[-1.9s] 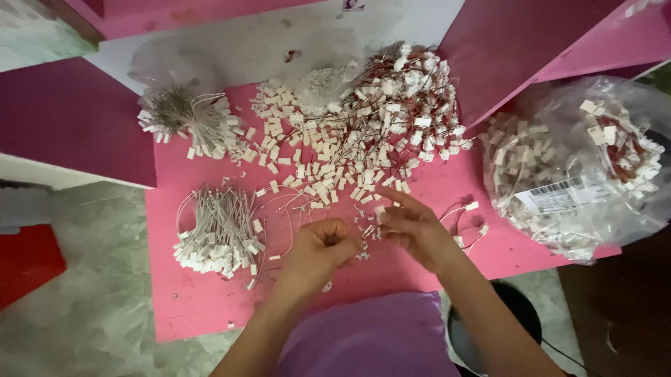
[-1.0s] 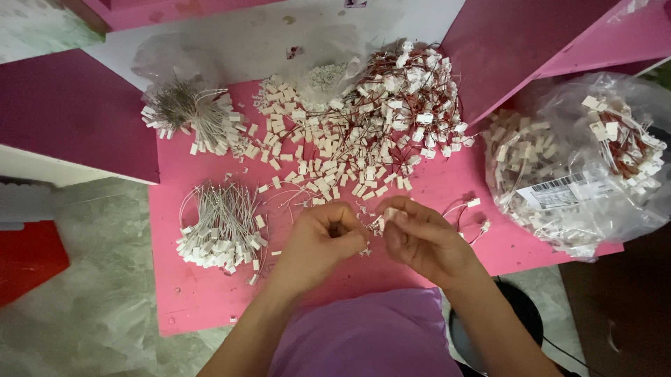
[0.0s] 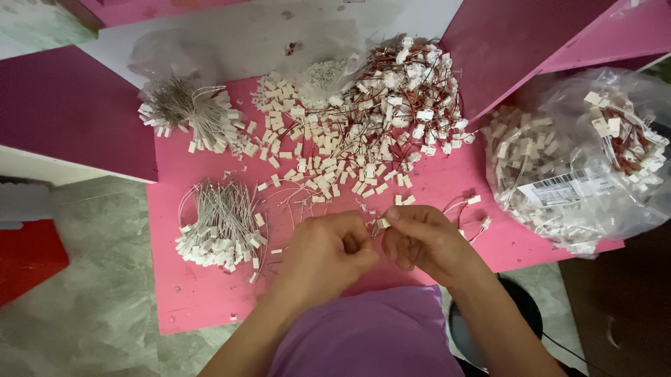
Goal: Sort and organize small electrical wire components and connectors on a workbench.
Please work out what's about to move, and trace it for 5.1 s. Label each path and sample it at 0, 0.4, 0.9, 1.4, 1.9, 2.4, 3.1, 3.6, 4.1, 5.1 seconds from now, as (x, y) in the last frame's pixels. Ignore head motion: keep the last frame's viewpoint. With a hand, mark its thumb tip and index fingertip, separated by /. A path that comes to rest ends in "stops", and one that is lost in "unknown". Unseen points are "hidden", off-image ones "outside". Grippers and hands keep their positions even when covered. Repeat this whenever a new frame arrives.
red wire with white plug: (372, 235) (373, 237) (363, 242) (365, 230) (371, 234) (366, 249) (365, 234) (358, 231) (347, 230) (362, 250)
small white connector housing: (384, 223) (384, 229) (374, 239) (372, 226) (396, 222) (385, 236) (374, 228) (373, 226) (368, 221) (382, 230)
left hand: (369, 253)/(362, 252) (364, 250)/(356, 254) (362, 247)/(353, 250) (362, 232)/(361, 236) (332, 211)/(333, 210) (337, 230)/(330, 225) (365, 232)/(369, 216) (361, 230)/(365, 213) (366, 233)/(364, 214) (295, 241)/(295, 243)
right hand: (395, 209)/(394, 239) (394, 213)/(393, 240) (383, 226)/(379, 248) (381, 219)/(374, 222) (399, 211)/(394, 219) (386, 227)/(383, 236) (376, 222)/(368, 223) (379, 216)/(368, 221) (381, 211)/(374, 212) (386, 219)/(382, 224)

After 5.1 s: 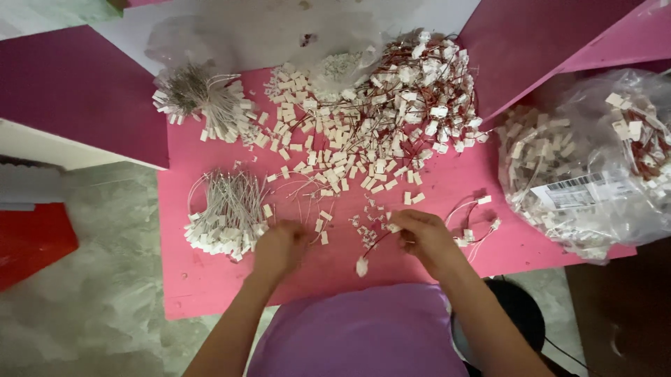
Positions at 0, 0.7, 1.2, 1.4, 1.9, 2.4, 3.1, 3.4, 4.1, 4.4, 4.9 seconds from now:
red wire with white plug: (372, 246) (351, 275) (357, 282) (356, 290) (378, 253) (374, 252) (363, 254) (370, 251) (371, 251) (361, 245) (362, 250)
small white connector housing: (393, 227) (353, 256) (359, 265) (358, 275) (391, 231) (390, 228) (381, 230) (386, 227) (386, 228) (383, 221) (380, 224)
white twin wire with plug: (304, 225) (337, 223) (334, 213) (332, 219) (351, 257) (346, 259) (332, 258) (343, 264) (331, 261) (323, 266) (317, 272)
left hand: (305, 233)/(304, 236) (330, 211)/(333, 208) (319, 181)/(323, 179) (316, 181)/(320, 179) (366, 232)/(370, 228) (361, 227)/(373, 233) (364, 223)/(365, 232) (363, 224)/(371, 231) (367, 227)/(369, 230) (358, 226)/(357, 232) (359, 241)/(357, 245)
right hand: (398, 216)/(393, 221) (344, 243)/(338, 243) (348, 251)/(345, 255) (345, 262)/(344, 267) (388, 210)/(379, 208) (387, 207)/(379, 206) (380, 211)/(371, 213) (383, 207)/(376, 208) (387, 207)/(382, 213) (392, 203)/(374, 203) (386, 202)/(370, 207)

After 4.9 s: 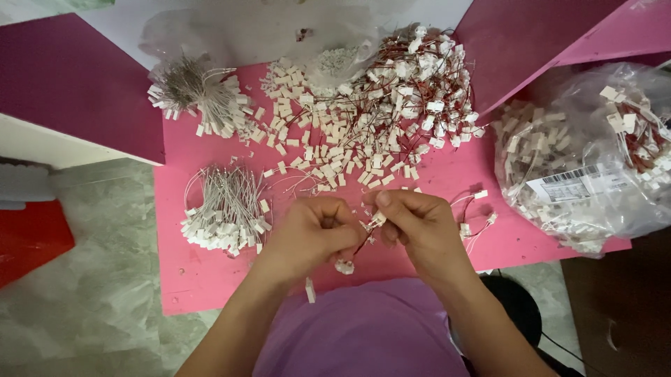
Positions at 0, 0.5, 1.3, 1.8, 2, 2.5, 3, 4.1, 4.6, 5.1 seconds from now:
red wire with white plug: (361, 245) (361, 234) (355, 230) (359, 202) (352, 193) (346, 208) (355, 214) (356, 206) (357, 209) (406, 232)
small white connector housing: (379, 219) (375, 215) (368, 217) (388, 203) (392, 203) (393, 211) (374, 214) (371, 205) (369, 208) (427, 216)
white twin wire with plug: (315, 267) (317, 262) (316, 261) (352, 220) (357, 220) (372, 224) (336, 224) (337, 213) (338, 217) (393, 244)
left hand: (357, 236)/(355, 240) (360, 226)/(355, 234) (361, 223)/(357, 232) (352, 224)/(356, 214) (351, 231)/(353, 215) (366, 238)/(369, 217) (361, 217)/(358, 219) (359, 208)/(354, 203) (355, 209)/(354, 204) (346, 212)/(351, 208)
right hand: (384, 196)/(368, 201) (376, 195)/(370, 192) (369, 201)/(365, 195) (402, 195)/(393, 184) (409, 199)/(404, 186) (410, 205)/(405, 194) (388, 205)/(381, 202) (383, 202)/(377, 194) (382, 204)/(375, 200) (435, 199)/(422, 214)

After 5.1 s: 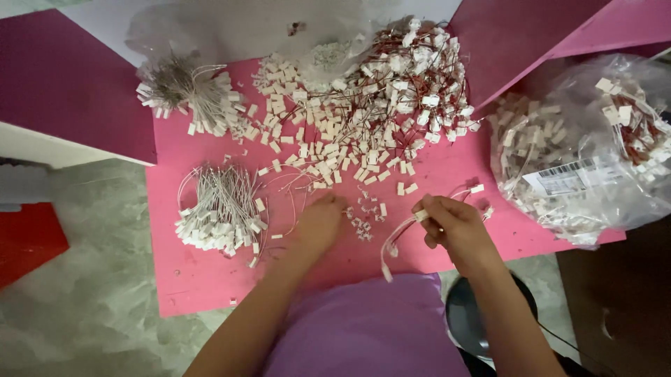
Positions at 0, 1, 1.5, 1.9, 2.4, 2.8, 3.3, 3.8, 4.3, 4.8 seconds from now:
red wire with white plug: (401, 232) (358, 242) (356, 240) (350, 234) (355, 227) (364, 227) (468, 215) stops
small white connector housing: (421, 216) (371, 221) (375, 224) (370, 214) (381, 212) (381, 214) (495, 207) stops
white twin wire with plug: (388, 244) (332, 252) (351, 232) (347, 222) (355, 227) (414, 218) (452, 212) stops
red wire with white plug: hidden hidden hidden hidden hidden hidden hidden (417, 164) (382, 184) (362, 194)
left hand: (342, 213)/(346, 208) (363, 209)/(362, 202) (361, 219)/(367, 208) (356, 214)/(364, 201) (371, 221)/(375, 204) (370, 221)/(377, 208) (327, 236)/(328, 225) (329, 226)/(323, 224) (345, 219)/(342, 212) (354, 210)/(359, 206)
right hand: (429, 198)/(417, 214) (378, 204)/(372, 219) (379, 209)/(369, 212) (378, 200)/(369, 207) (393, 197)/(388, 199) (390, 200)/(383, 205) (500, 198)/(495, 201) (420, 170)/(421, 167) (373, 189)/(382, 193) (358, 219)/(367, 211)

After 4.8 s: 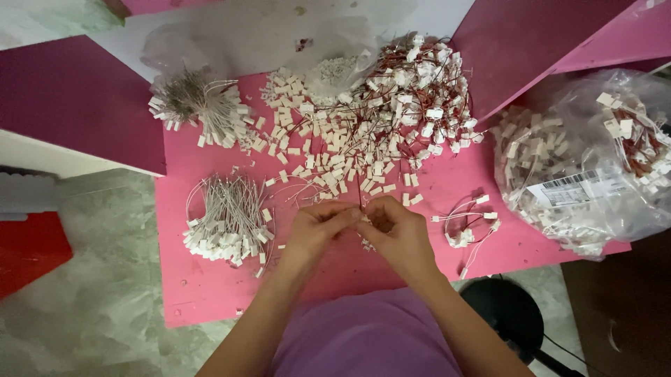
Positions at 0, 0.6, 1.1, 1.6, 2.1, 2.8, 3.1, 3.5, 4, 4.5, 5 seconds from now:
red wire with white plug: (361, 199) (347, 227) (353, 252) (352, 256) (357, 237) (333, 248) (332, 251) (335, 257) (341, 258) (338, 253) (361, 232)
small white connector housing: (416, 199) (416, 199) (416, 199) (416, 199) (416, 199) (416, 199) (415, 199) (385, 202) (386, 218) (384, 226) (382, 219)
left hand: (354, 215)/(358, 211) (337, 197)/(343, 198) (367, 223)/(374, 225) (368, 232)/(372, 243) (361, 233)/(366, 234) (346, 231)/(351, 234) (340, 232)/(344, 239) (347, 239)/(347, 244) (358, 241)/(353, 249) (355, 236)/(353, 243) (358, 237)/(352, 243)
right hand: (358, 224)/(366, 216) (355, 244)/(346, 242) (391, 213)/(384, 213) (386, 214)/(383, 223) (385, 216)/(376, 218) (432, 183)/(424, 180) (398, 205)/(406, 198) (386, 206)/(390, 201) (395, 226)/(386, 214) (396, 225)/(385, 219) (386, 225)/(377, 215)

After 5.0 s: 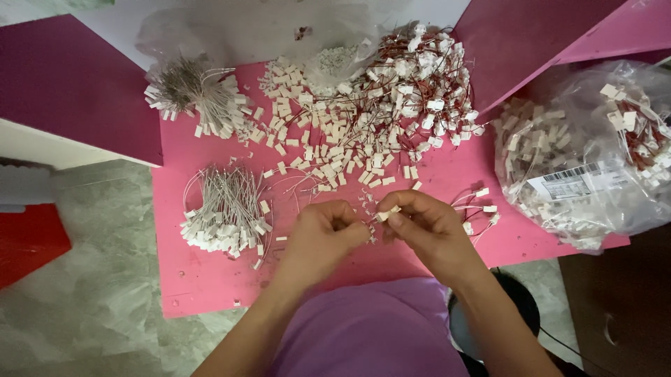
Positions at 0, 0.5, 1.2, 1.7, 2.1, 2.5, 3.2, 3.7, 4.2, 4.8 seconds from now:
red wire with white plug: (365, 226) (364, 223) (363, 220) (384, 219) (369, 231) (367, 237) (370, 225) (370, 219) (360, 217) (358, 217)
small white connector housing: (388, 214) (378, 216) (377, 213) (406, 213) (391, 223) (388, 226) (385, 222) (389, 220) (386, 205) (382, 205)
left hand: (362, 231)/(355, 238) (366, 228)/(360, 233) (363, 221)/(361, 228) (348, 205)/(346, 202) (356, 210)/(344, 204) (346, 211)/(344, 205) (377, 210)/(387, 185) (378, 215)/(381, 198) (374, 216)/(382, 196) (370, 214)/(375, 197)
right hand: (390, 220)/(381, 210) (381, 221)/(370, 212) (379, 220)/(369, 207) (412, 208)/(403, 206) (393, 215)/(385, 217) (390, 218)/(382, 219) (391, 212)/(383, 217) (390, 208)/(383, 211) (401, 199)/(394, 199) (397, 200)/(392, 200)

